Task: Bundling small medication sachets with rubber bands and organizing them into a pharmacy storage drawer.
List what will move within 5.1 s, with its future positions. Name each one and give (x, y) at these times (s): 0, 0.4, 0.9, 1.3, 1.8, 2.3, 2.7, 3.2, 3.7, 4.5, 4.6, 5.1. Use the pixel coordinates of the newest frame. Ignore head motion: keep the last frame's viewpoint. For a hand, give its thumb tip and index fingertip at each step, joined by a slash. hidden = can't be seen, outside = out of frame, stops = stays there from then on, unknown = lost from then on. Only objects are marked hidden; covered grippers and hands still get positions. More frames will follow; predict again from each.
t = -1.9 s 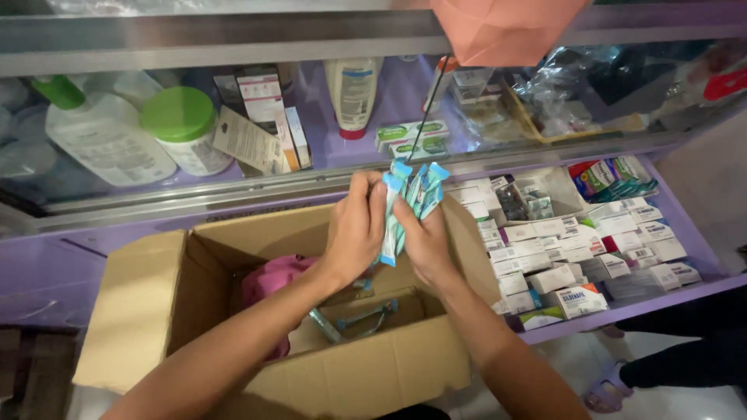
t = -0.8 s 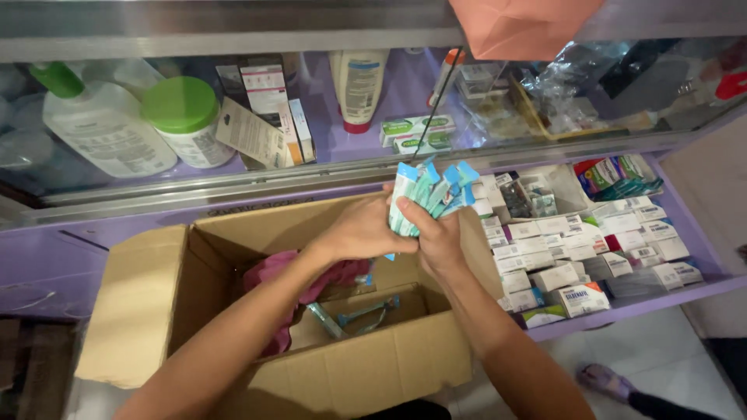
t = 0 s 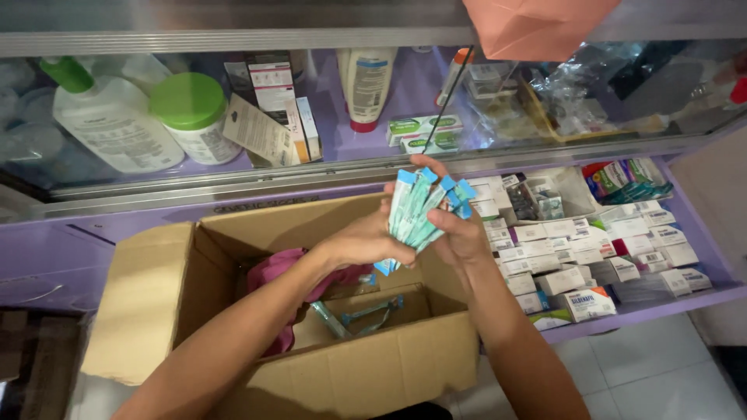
bundle of teal and blue sachets: (418, 215) (429, 222) (435, 218) (430, 220) (419, 225) (421, 222) (420, 223) (419, 216) (423, 217) stops
left hand: (412, 261)/(420, 236) (424, 267)/(421, 248) (435, 254)/(420, 239) (429, 256)/(418, 245) (423, 261)/(425, 243) (421, 259)/(419, 246) (418, 261)/(421, 248) (417, 255)/(417, 243) (423, 251)/(425, 232) (430, 255)/(418, 234) (424, 260)/(413, 239) (423, 258)/(419, 241)
right hand: (429, 215)/(412, 156) (425, 204)/(426, 178) (426, 200)/(433, 179) (428, 200)/(425, 180) (440, 184)/(412, 182) (450, 184)/(417, 169) (444, 194)/(421, 172) (443, 182)/(430, 149) (422, 184)/(424, 166) (427, 183)/(437, 167) (423, 186)/(432, 170) (424, 190)/(435, 173)

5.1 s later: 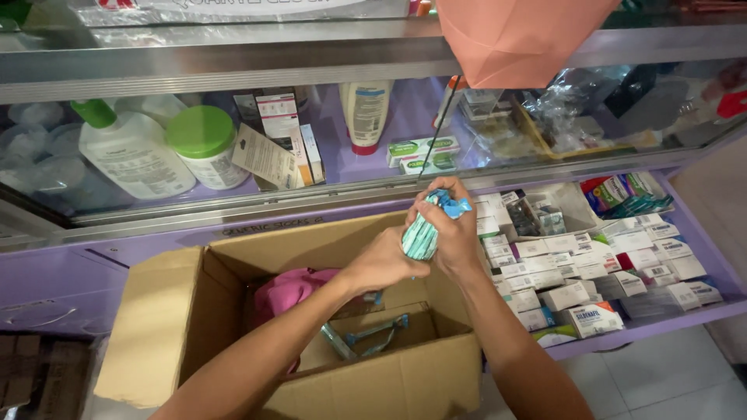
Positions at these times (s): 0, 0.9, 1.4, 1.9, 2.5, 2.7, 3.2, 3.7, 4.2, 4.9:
bundle of teal and blue sachets: (425, 231) (431, 229) (428, 224) (431, 231) (420, 267) (421, 262) (435, 234) (427, 241) (402, 234) (403, 235)
thin yellow rubber band: hidden hidden hidden hidden hidden hidden (413, 197) (406, 206) (406, 244) (411, 230)
left hand: (425, 270)/(420, 253) (431, 271)/(421, 250) (424, 264)/(422, 259) (426, 261)/(422, 250) (384, 209)/(400, 192) (394, 222)/(411, 205) (390, 206)/(397, 213) (394, 234)/(401, 225) (418, 264)/(398, 219) (413, 244)/(408, 216)
right hand: (421, 203)/(431, 187) (428, 202)/(438, 187) (429, 197)/(434, 163) (432, 202)/(440, 182) (397, 256)/(382, 219) (401, 252)/(395, 230) (437, 206)/(435, 157) (420, 225)/(424, 161) (381, 248)/(392, 175) (386, 244)/(427, 161)

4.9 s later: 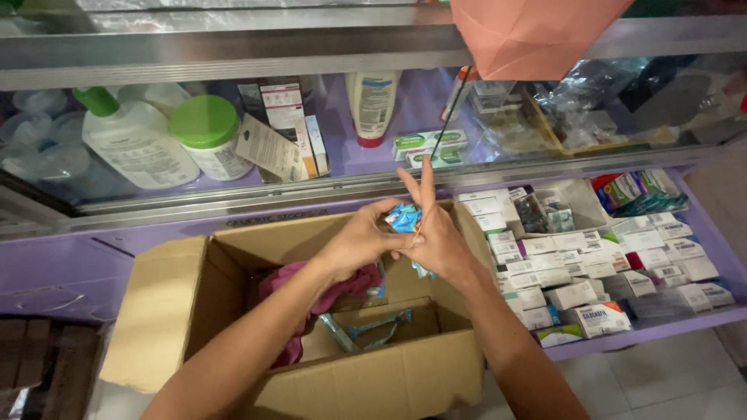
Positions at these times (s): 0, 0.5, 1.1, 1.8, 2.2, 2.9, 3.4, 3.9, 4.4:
bundle of teal and blue sachets: (410, 231) (415, 242) (418, 257) (445, 227) (439, 229) (435, 217) (424, 214) (392, 191) (461, 216)
thin yellow rubber band: (418, 226) (421, 222) (416, 234) hidden hidden hidden hidden (422, 219) (480, 236)
left hand: (420, 240)/(416, 212) (417, 231)/(419, 213) (408, 234)/(407, 213) (452, 270)/(419, 214) (444, 288)/(444, 244) (442, 259)/(429, 214) (433, 244)/(427, 220) (411, 212)/(410, 205) (471, 250)/(474, 235)
right hand: (393, 240)/(436, 156) (394, 249)/(437, 158) (393, 245)/(421, 165) (450, 194)/(472, 164) (427, 213)/(440, 171) (418, 203)/(437, 164) (406, 206)/(430, 164) (431, 204)/(437, 172) (508, 237)/(503, 236)

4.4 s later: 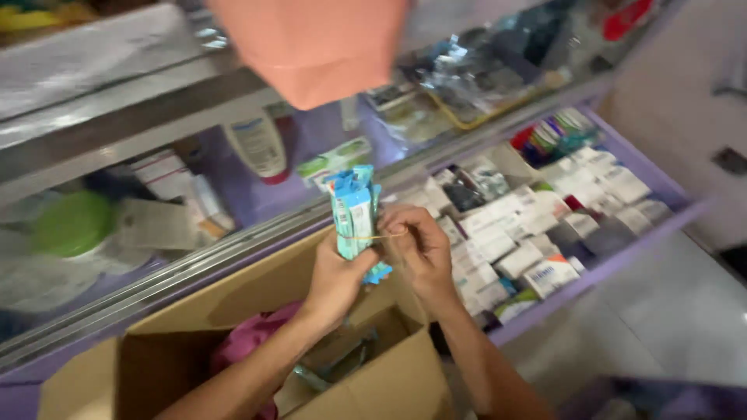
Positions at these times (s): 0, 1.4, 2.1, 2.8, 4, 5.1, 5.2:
bundle of teal and blue sachets: (356, 220) (479, 231) (455, 222) (461, 259) (385, 317) stops
left hand: (376, 250)/(377, 234) (492, 260)/(476, 218) (462, 240)/(462, 209) (391, 249)/(393, 235) (352, 373)/(356, 353) (310, 328)/(324, 300) (310, 332)/(323, 305)
right hand: (394, 230)/(392, 231) (489, 252)/(484, 228) (503, 239)/(502, 220) (426, 279)/(429, 257) (390, 328)/(383, 287) stops

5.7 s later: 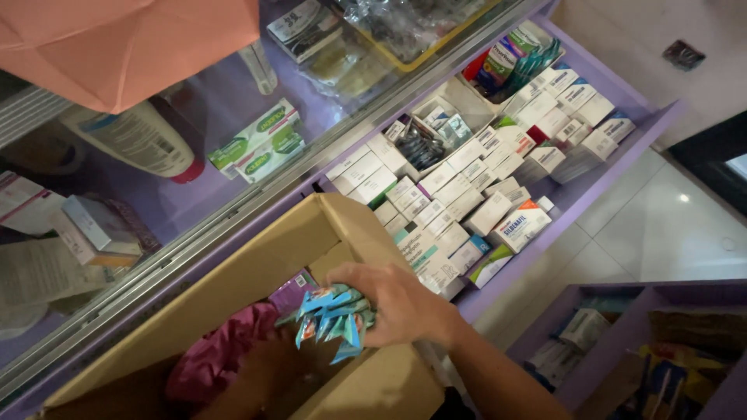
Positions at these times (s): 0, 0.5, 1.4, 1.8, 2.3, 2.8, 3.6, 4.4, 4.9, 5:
bundle of teal and blue sachets: (334, 320) (427, 203) (450, 170) (459, 162) (460, 153) (449, 165) (507, 136) (516, 147) (509, 145) (506, 141)
pink cloth: (218, 352) (227, 347) (235, 357) stops
teal stick sachet: (338, 290) (338, 290) (338, 290) (338, 290) (319, 248) (361, 101) (488, 118) hidden hidden hidden
teal stick sachet: (329, 329) (329, 329) (329, 329) (351, 274) (383, 192) (424, 90) hidden hidden hidden hidden
left hand: (294, 356)/(291, 334) (273, 377)/(280, 360) (331, 329)/(319, 298) (321, 309)/(322, 296) (321, 295)/(302, 263) (396, 119)/(376, 92) (486, 145)/(476, 117) (422, 175)/(435, 172) (319, 333)/(324, 322) (317, 332)/(321, 323)
right hand: (341, 336)/(327, 287) (391, 237)/(394, 205) (422, 193)/(426, 177) (429, 181)/(434, 164) (430, 174)/(439, 154) (424, 189)/(428, 156) (487, 150)/(501, 130) (486, 151)/(492, 137) (475, 149)/(483, 133) (474, 151)/(484, 132)

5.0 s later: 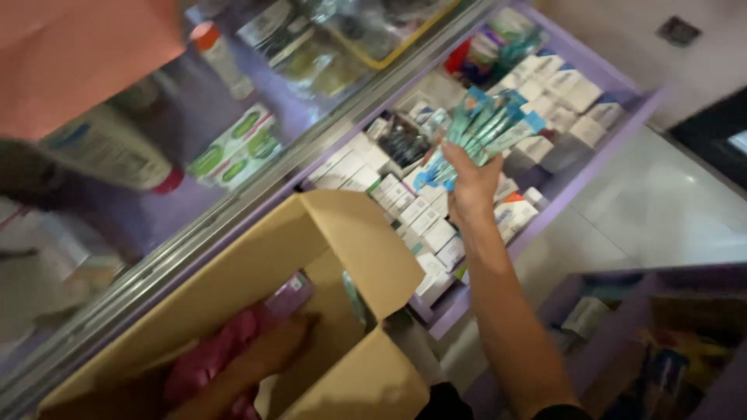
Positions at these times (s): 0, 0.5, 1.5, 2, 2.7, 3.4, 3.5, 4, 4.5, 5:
bundle of teal and blue sachets: (479, 136) (480, 143) (471, 144) (435, 148) (406, 142) (443, 193) (446, 196) (457, 234) (438, 163) (464, 170)
thin yellow rubber band: hidden hidden hidden hidden (429, 149) (491, 138) (504, 124) (494, 159) (482, 197) (504, 162)
teal stick sachet: (354, 299) (355, 262) (358, 173) (419, 141) hidden hidden hidden hidden hidden hidden
left hand: (310, 336)/(313, 327) (366, 309)/(351, 281) (394, 214)/(372, 182) (449, 167)/(441, 128) (430, 156)/(431, 138) (446, 214)/(441, 185) (449, 215)/(438, 195) (442, 261)/(445, 253) (451, 191)/(439, 145) (433, 215)/(448, 156)
right hand: (447, 148)/(457, 129) (445, 153)/(455, 134) (443, 157)/(453, 129) (414, 187)/(432, 139) (433, 157)/(431, 142) (515, 119)/(514, 120) (522, 110)/(520, 112) (578, 120)/(583, 87) (450, 207)/(474, 130) (450, 182)/(485, 104)

